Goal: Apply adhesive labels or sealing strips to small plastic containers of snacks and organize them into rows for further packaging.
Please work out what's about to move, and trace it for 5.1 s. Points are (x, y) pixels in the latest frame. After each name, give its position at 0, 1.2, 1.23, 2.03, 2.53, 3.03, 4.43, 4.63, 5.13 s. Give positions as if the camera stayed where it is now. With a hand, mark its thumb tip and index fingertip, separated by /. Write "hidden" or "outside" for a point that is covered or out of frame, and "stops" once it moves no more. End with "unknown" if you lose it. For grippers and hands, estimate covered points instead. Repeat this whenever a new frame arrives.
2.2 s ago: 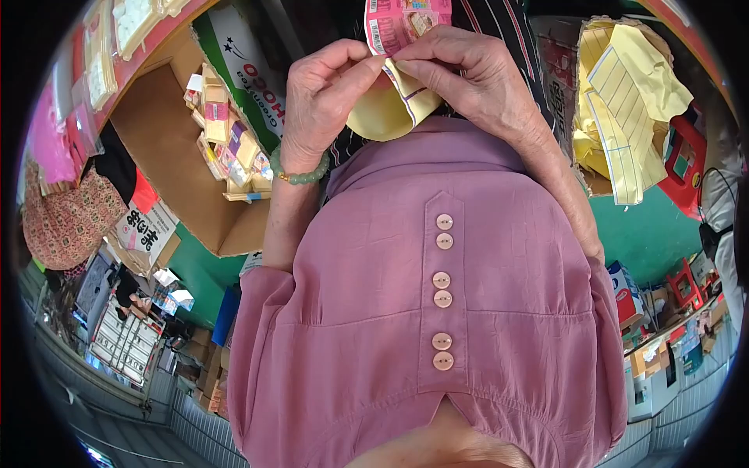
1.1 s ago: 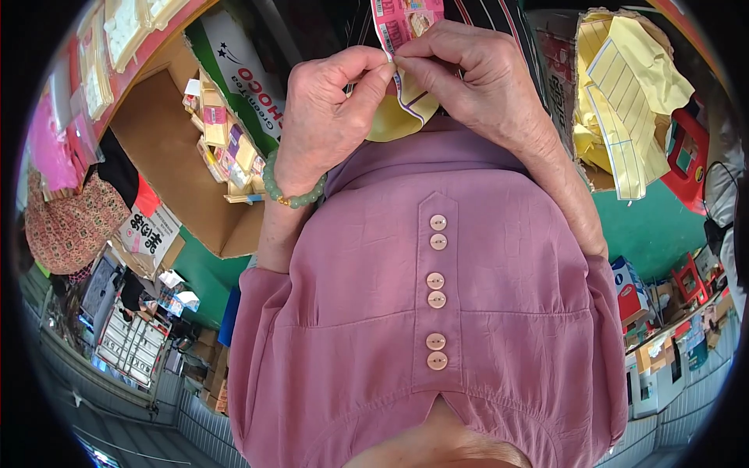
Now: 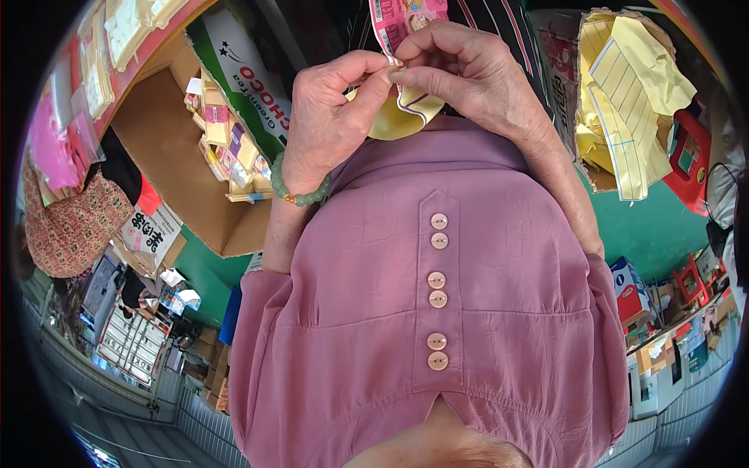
yellow backing sheet with labels: (404, 94) (386, 52) (384, 51) (472, 53) stops
pink adhesive label strip: (398, 66) (534, 30) (545, 36) (464, 68) (473, 50) (412, 96) hidden hidden hidden
left hand: (388, 73)/(395, 72) (337, 70)/(342, 76) (334, 68)/(340, 74) (453, 91)/(465, 79) (413, 87)/(417, 100) (360, 112)/(365, 122) unknown
right hand: (404, 70)/(397, 60) (599, 59)/(588, 52) (614, 67)/(604, 60) (501, 92)/(512, 90) (428, 122)/(442, 116) (552, 28)/(521, 9) unknown

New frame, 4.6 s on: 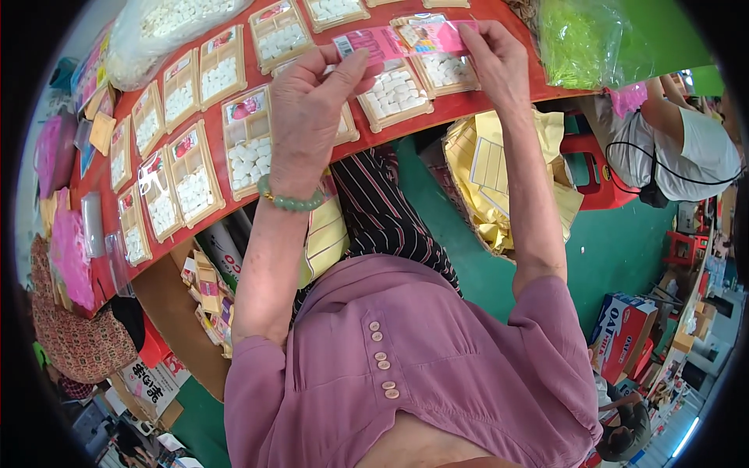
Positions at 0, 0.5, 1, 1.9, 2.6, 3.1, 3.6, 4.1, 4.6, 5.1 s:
pink adhesive label strip: (410, 40) (381, 42) (394, 31) (369, 33) (409, 21) (441, 29) (454, 45) stops
left hand: (357, 52)/(366, 55) (337, 57)/(344, 59) (346, 48)/(354, 50) (333, 44)/(343, 45) (385, 33)/(377, 47) (412, 31)/(400, 49) (423, 53)/(398, 58) stops
right hand: (464, 30)/(462, 33) (431, 29)/(431, 27) (446, 18)/(444, 21) (418, 16)/(424, 15) (455, 1)/(445, 9) (490, 18)/(490, 24) (483, 40)/(490, 45) (484, 45)/(492, 50) stops

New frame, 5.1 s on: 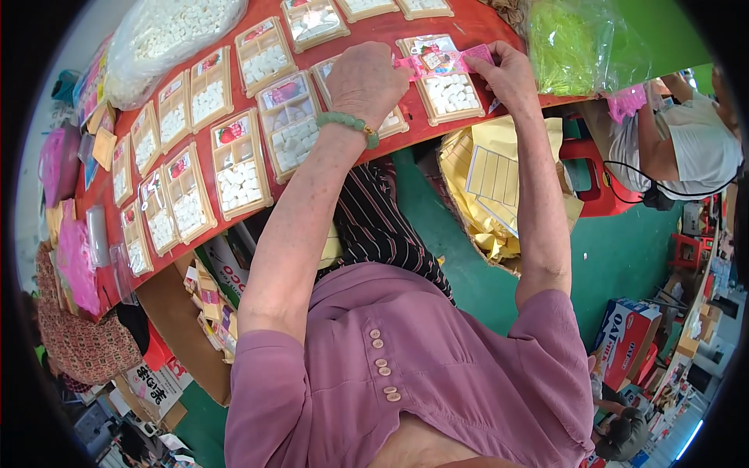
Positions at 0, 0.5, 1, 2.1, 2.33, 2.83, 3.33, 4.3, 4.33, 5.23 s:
pink adhesive label strip: (440, 62) (440, 64) (441, 64) (434, 75) (445, 83) (451, 100) (449, 100) (480, 160) (475, 159) (479, 149)
beige lidded tray of white candies: (442, 78) (442, 78) (444, 80) (429, 87) (436, 94) (438, 111) (430, 108) (462, 158) (462, 163) (470, 154)
left hand: (409, 69)/(381, 70) (411, 68)/(383, 73) (426, 76)/(391, 64) (424, 81)/(383, 65) (423, 87)/(385, 67) (430, 95)/(400, 77) (425, 87)/(403, 69) (467, 143)/(460, 129) (461, 152)/(453, 140) (452, 144)/(447, 132)
right hand: (467, 58)/(476, 60) (468, 58)/(477, 57) (467, 58)/(477, 57) (458, 72)/(487, 65) (470, 89)/(499, 86) (470, 110)/(489, 115) (466, 112)/(485, 118) (502, 155)/(498, 133) (501, 166)/(497, 140) (548, 190)/(539, 180)

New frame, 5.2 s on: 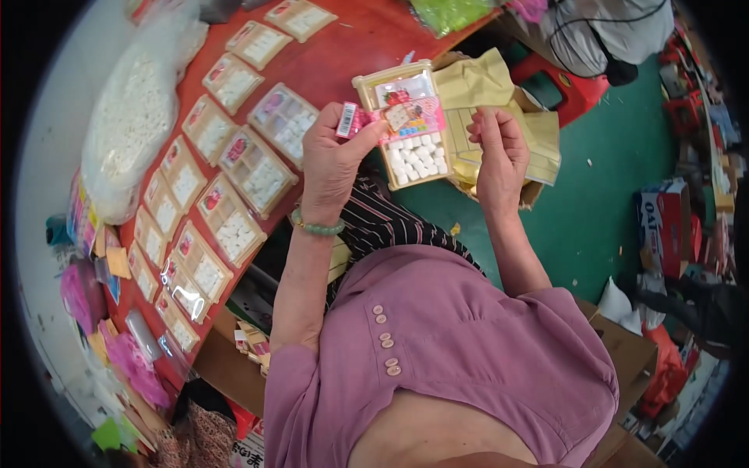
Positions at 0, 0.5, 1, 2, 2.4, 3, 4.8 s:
pink adhesive label strip: (404, 118) (422, 149) (404, 195) (383, 222) (364, 242) (268, 369) hidden
beige lidded tray of white candies: (406, 125) (427, 152) (408, 188) (380, 217) (363, 241) (270, 370) hidden
left hand: (379, 127)/(370, 119) (408, 150)/(392, 151) (391, 173)/(385, 150) (345, 232)/(354, 211) (357, 246)/(359, 236) (263, 378)/(264, 374) (289, 357)/(273, 358)
right hand: (484, 119)/(474, 116) (452, 146)/(439, 137) (431, 177)/(412, 171) (394, 206)/(385, 201) (373, 228)/(361, 223) (355, 242)/(338, 233) outside

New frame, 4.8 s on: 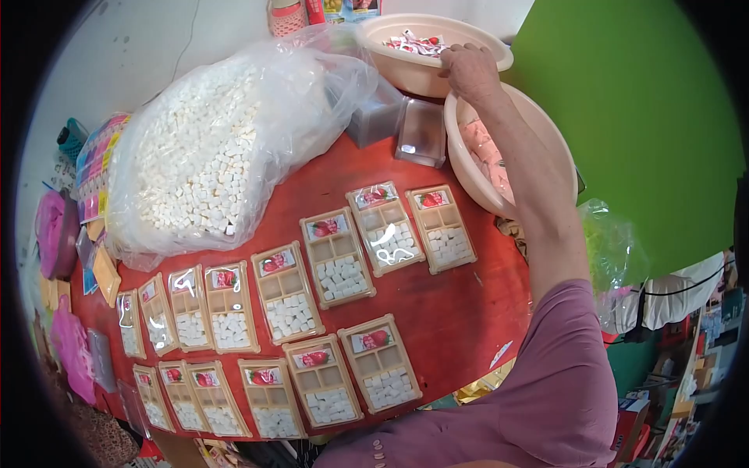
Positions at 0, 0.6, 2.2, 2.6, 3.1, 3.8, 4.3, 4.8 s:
beige basin of red-and-white sachets: (431, 49) (475, 13) (573, 465) (553, 453) (527, 461) (519, 466) outside (510, 467)
left hand: (234, 463)/(217, 455) (189, 463)/(178, 459) outside/(519, 449) (437, 405)/(439, 388) (381, 362)/(393, 347) (348, 345)/(365, 324) stops
right hand: (443, 68)/(444, 63) (525, 105)/(526, 103) outside/(526, 459) outside outside outside stops

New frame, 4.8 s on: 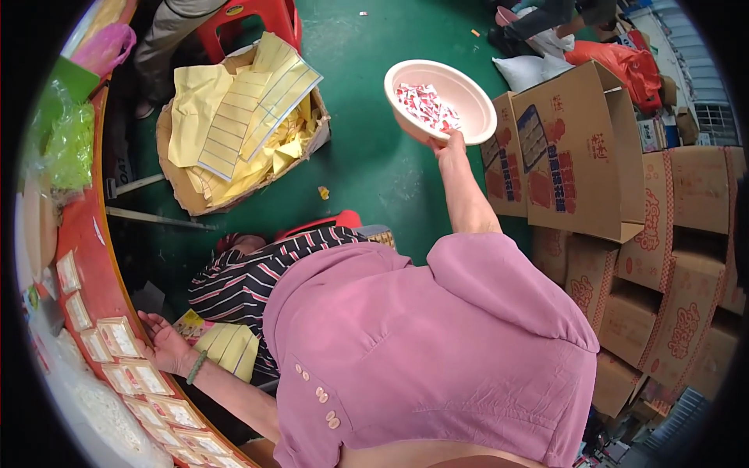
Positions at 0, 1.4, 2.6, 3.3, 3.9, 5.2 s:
yellow backing sheet with labels: (225, 346) (225, 346) (225, 346) (231, 357) (244, 364) (239, 374)
beige basin of red-and-white sachets: (440, 103) (384, 139) (290, 221) stops
left hand: (137, 339)/(132, 320) (146, 355)/(142, 335) (179, 386)/(171, 389) (242, 358)/(244, 358) (272, 370)/(276, 364) (238, 379)/(237, 374)
right hand: (445, 129)/(448, 128) (384, 159)/(381, 164) (125, 339)/(113, 337) (136, 350)/(123, 349) (258, 348)/(233, 353) (233, 373)/(227, 372)

